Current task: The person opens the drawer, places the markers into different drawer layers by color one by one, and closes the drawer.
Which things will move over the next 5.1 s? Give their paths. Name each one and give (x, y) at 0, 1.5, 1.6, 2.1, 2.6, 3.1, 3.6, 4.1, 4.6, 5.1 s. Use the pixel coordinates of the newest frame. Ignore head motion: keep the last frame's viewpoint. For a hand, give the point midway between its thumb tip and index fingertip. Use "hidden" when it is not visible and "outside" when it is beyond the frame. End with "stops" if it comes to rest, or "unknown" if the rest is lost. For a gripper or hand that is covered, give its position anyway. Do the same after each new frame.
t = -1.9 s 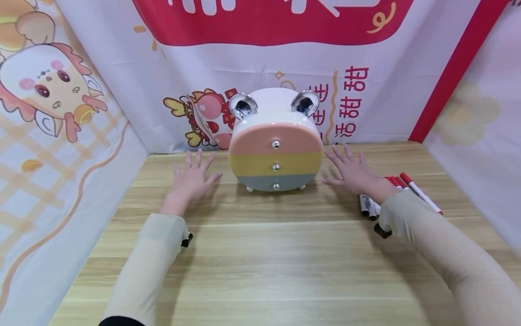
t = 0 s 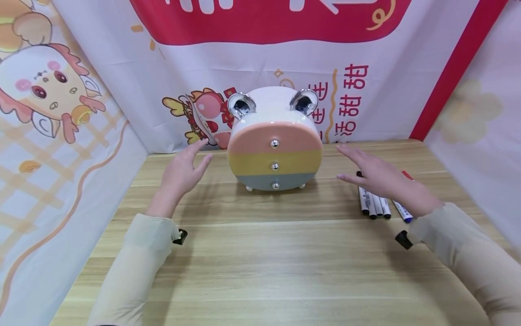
left hand: (207, 146) (216, 110) (218, 109) (221, 102) (225, 99) (227, 100) (227, 101) stops
right hand: (332, 161) (303, 155) (300, 154) (283, 157) (274, 153) (266, 149) (267, 145) (267, 145) (267, 147) (266, 152)

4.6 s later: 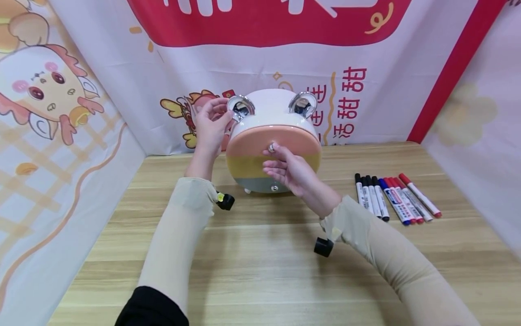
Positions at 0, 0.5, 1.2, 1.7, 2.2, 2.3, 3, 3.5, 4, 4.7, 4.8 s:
pink drawer with silver knob: (273, 143) (272, 147) (272, 151) (273, 153) (273, 156) (273, 156) (273, 159) (273, 162) stops
right hand: (266, 149) (265, 154) (265, 160) (265, 165) (265, 169) (265, 169) (265, 176) (265, 180) stops

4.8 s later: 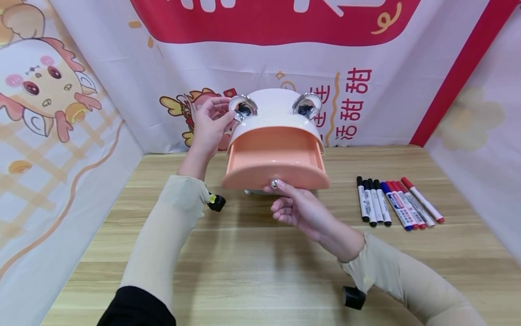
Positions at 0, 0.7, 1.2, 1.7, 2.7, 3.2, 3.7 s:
right hand: (267, 186) (264, 203) (274, 215) (287, 219) (325, 194) (346, 174) (368, 169)

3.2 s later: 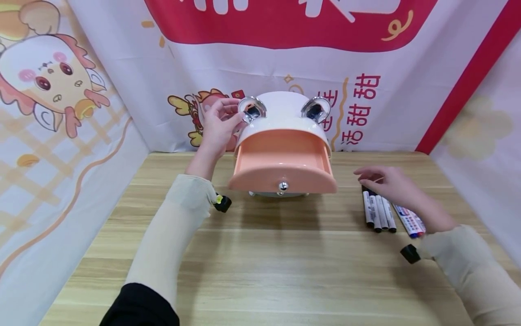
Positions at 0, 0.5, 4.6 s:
white marker with red cap: (433, 208) (433, 208) (435, 195)
right hand: (353, 178) (374, 175) (422, 188)

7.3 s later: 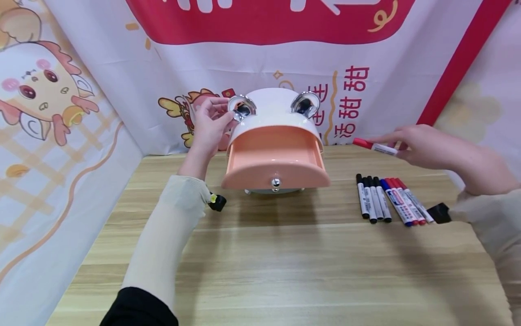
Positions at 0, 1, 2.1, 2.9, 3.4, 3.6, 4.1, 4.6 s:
white marker with red cap: (388, 150) (360, 146) (318, 141) (292, 146) (281, 151) (280, 151) (277, 155) (277, 157)
right hand: (377, 151) (351, 148) (307, 144) (280, 149) (267, 155) (269, 154) (268, 155) (262, 161)

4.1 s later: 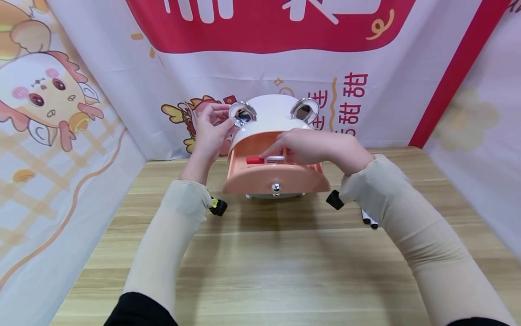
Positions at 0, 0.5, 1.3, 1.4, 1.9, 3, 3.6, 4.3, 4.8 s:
right hand: (268, 160) (263, 166) (267, 164) (269, 163) (275, 157) (312, 141) (344, 145) (366, 157) (376, 171)

